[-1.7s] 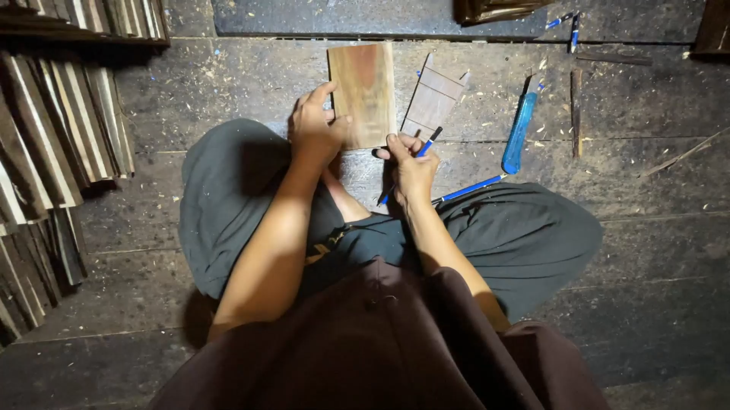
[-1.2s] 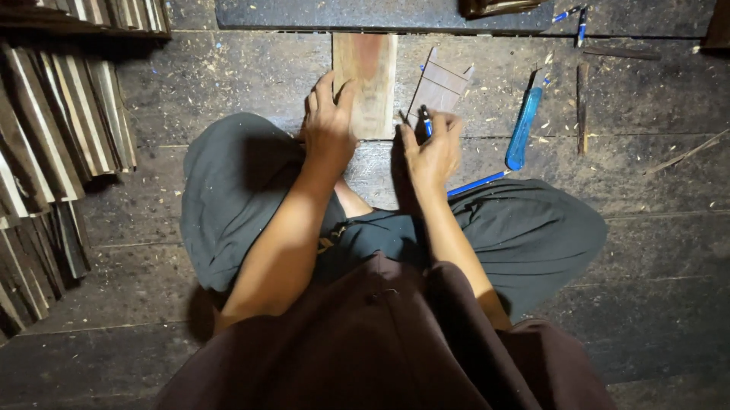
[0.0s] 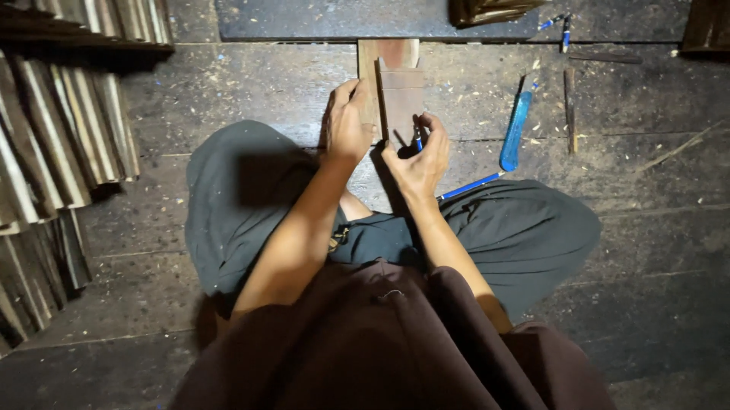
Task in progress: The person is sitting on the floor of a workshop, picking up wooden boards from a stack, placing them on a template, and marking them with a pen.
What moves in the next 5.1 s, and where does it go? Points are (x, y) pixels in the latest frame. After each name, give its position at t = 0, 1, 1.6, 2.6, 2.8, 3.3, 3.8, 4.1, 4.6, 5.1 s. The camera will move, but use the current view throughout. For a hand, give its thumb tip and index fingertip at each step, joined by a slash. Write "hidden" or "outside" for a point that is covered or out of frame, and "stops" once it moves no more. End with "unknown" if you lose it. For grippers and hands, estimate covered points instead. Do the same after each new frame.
thin notched template with lines: (403, 101) (399, 90) (399, 90) (393, 85) stops
blue pencil with a black end: (419, 140) (420, 137) (426, 133) (439, 87) (442, 76) (440, 140) (447, 146) (451, 86) (455, 173) (450, 76)
left hand: (376, 128)/(366, 81) (378, 129)/(374, 83) (376, 125)/(372, 81) (393, 135)/(392, 98) (392, 134)/(392, 99) (390, 136)/(389, 99) (388, 134)/(391, 98) (388, 134)/(391, 98) (386, 132)/(391, 98) (386, 125)/(393, 94)
right hand: (388, 143)/(424, 111) (401, 136)/(418, 115) (401, 132)/(422, 113) (432, 80)/(434, 74) (430, 68)/(431, 66) (429, 130)/(429, 135) (437, 134)/(442, 141) (437, 72)/(443, 92) (436, 163)/(436, 173) (441, 67)/(441, 75)

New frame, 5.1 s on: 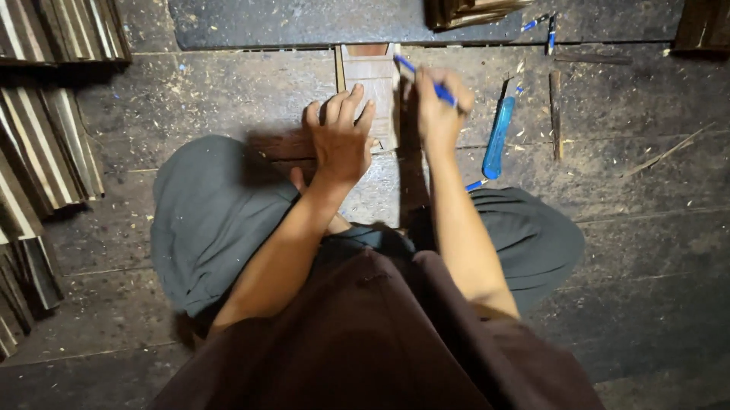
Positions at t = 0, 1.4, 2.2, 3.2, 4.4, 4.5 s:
blue pencil with a black end: (431, 83) hidden (356, 176) (441, 122) (419, 7) (414, 9)
left hand: (366, 134)/(372, 102) (363, 90)/outside (380, 85)/outside (364, 102)/(365, 99) (374, 141)/(372, 95) (367, 139)/(369, 95)
right hand: (422, 74)/(422, 82) (325, 118)/(333, 97) (352, 191)/(350, 168) (426, 115)/(433, 115) (410, 33)/(407, 28) (407, 34)/(407, 26)

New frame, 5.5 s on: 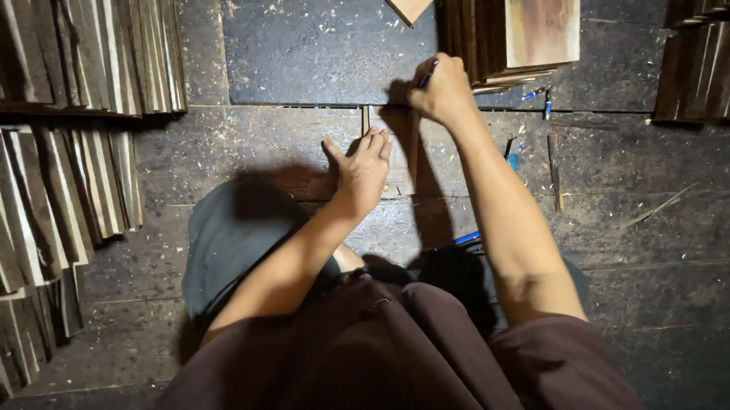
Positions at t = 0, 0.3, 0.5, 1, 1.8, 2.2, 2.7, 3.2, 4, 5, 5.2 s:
blue pencil with a black end: (427, 75) (424, 131) (436, 213) (410, 229) (410, 225) (416, 226) (408, 226) (404, 229) (450, 200) (398, 220) (380, 177)
left hand: (384, 185)/(388, 143) (383, 177)/(385, 147) (388, 178)/(387, 145) (377, 173)/(389, 140) (371, 171)/(385, 138) (371, 169)/(387, 139) (374, 175)/(385, 141) (375, 179)/(388, 144) (371, 173)/(385, 141) (384, 127)/(382, 130) (398, 119)/(401, 94)
right hand: (413, 91)/(410, 89) (416, 126)/(415, 128) (427, 196)/(428, 201) (401, 220)/(402, 224) (404, 219)/(404, 214) (408, 221)/(408, 215) (399, 218)/(395, 218) (396, 223)/(391, 220) (439, 187)/(440, 194) (393, 221)/(391, 209) (372, 199)/(372, 180)

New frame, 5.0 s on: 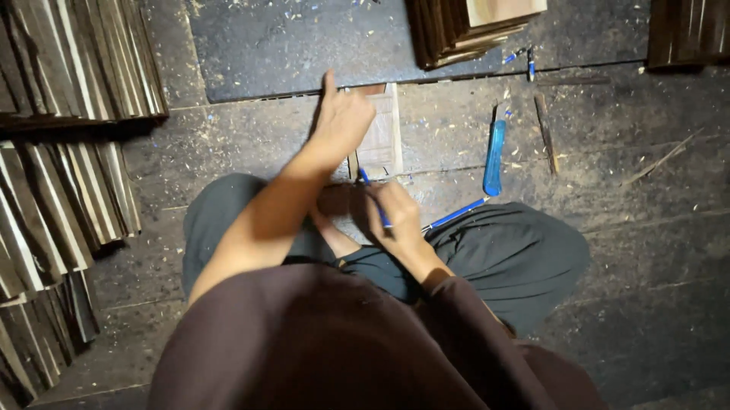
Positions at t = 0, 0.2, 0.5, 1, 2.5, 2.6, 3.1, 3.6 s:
wooden board with a reddish patch: (374, 131) (374, 131) (374, 131) (374, 131) (374, 131) (374, 131) (373, 134) (363, 149)
thin notched template with lines: (375, 131) (375, 131) (375, 131) (375, 131) (425, 122) (435, 123) (446, 129) (446, 129)
blue pencil with a black end: (375, 200) (354, 158) (365, 174) (381, 199) (422, 166) (430, 164) (408, 164) (424, 191)
left hand: (362, 108)/(362, 113) (377, 99)/(377, 73) (374, 107)/(381, 49) (347, 123)/(361, 85) (357, 213)/(374, 180) (353, 196)/(371, 164) (363, 168)/(343, 142) (342, 177)/(326, 145)
right hand: (371, 202)/(367, 189) (349, 182)/(346, 162) (341, 145)/(342, 141) (381, 202)/(386, 173) (405, 163)/(434, 140) (415, 167)/(445, 147) (396, 168)/(407, 148) (395, 190)/(399, 172)

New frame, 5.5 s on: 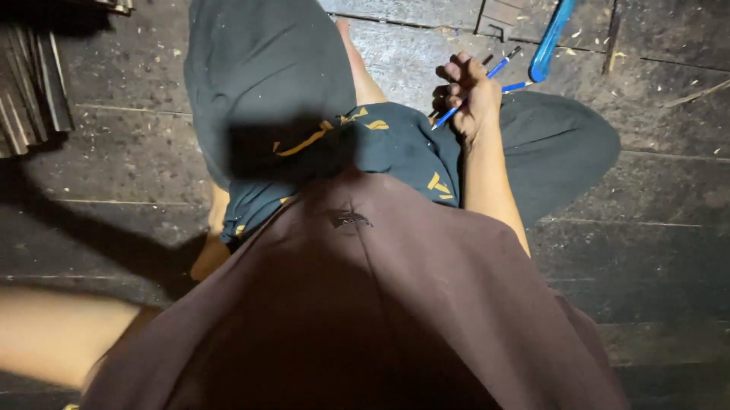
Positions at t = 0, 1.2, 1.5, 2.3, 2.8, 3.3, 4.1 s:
blue pencil with a black end: (476, 88) (532, 130) (545, 132) (516, 122) (521, 124) (535, 120) (521, 114)
right hand: (472, 61)/(463, 58) (474, 144)/(483, 106) (491, 136)/(497, 106) (466, 146)/(480, 106) (472, 137)/(485, 103) (484, 133)/(502, 100) (473, 131)/(493, 99)

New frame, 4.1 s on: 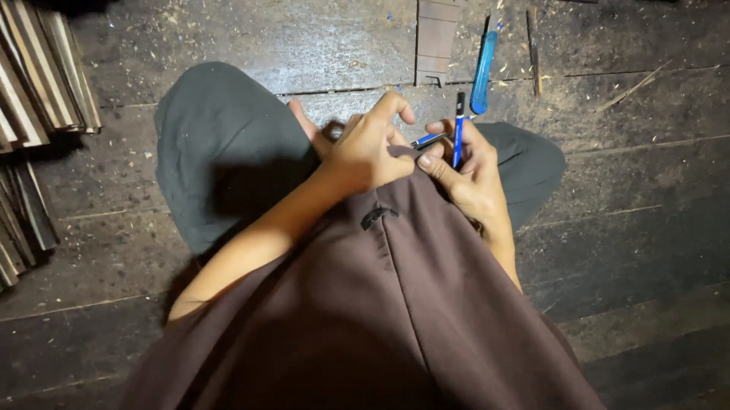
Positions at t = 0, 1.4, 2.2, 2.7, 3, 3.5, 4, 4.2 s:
blue pencil with a black end: (459, 138) (515, 113) (512, 122) (492, 111) outside outside (417, 120) (406, 126)
wooden board with a long red streak: hidden hidden hidden hidden hidden outside outside (408, 1)
left hand: (408, 160)/(411, 120) (358, 115)/(383, 78) (343, 137)/(370, 98) (354, 135)/(382, 84) (323, 134)/(334, 92) (310, 67)/(302, 29) (317, 43)/(306, 12) (317, 40)/(306, 8)
right hand: (419, 161)/(431, 128) (474, 125)/(489, 110) (472, 133)/(488, 119) (452, 125)/(468, 110) outside outside (499, 31)/(444, 28) (481, 43)/(419, 38)

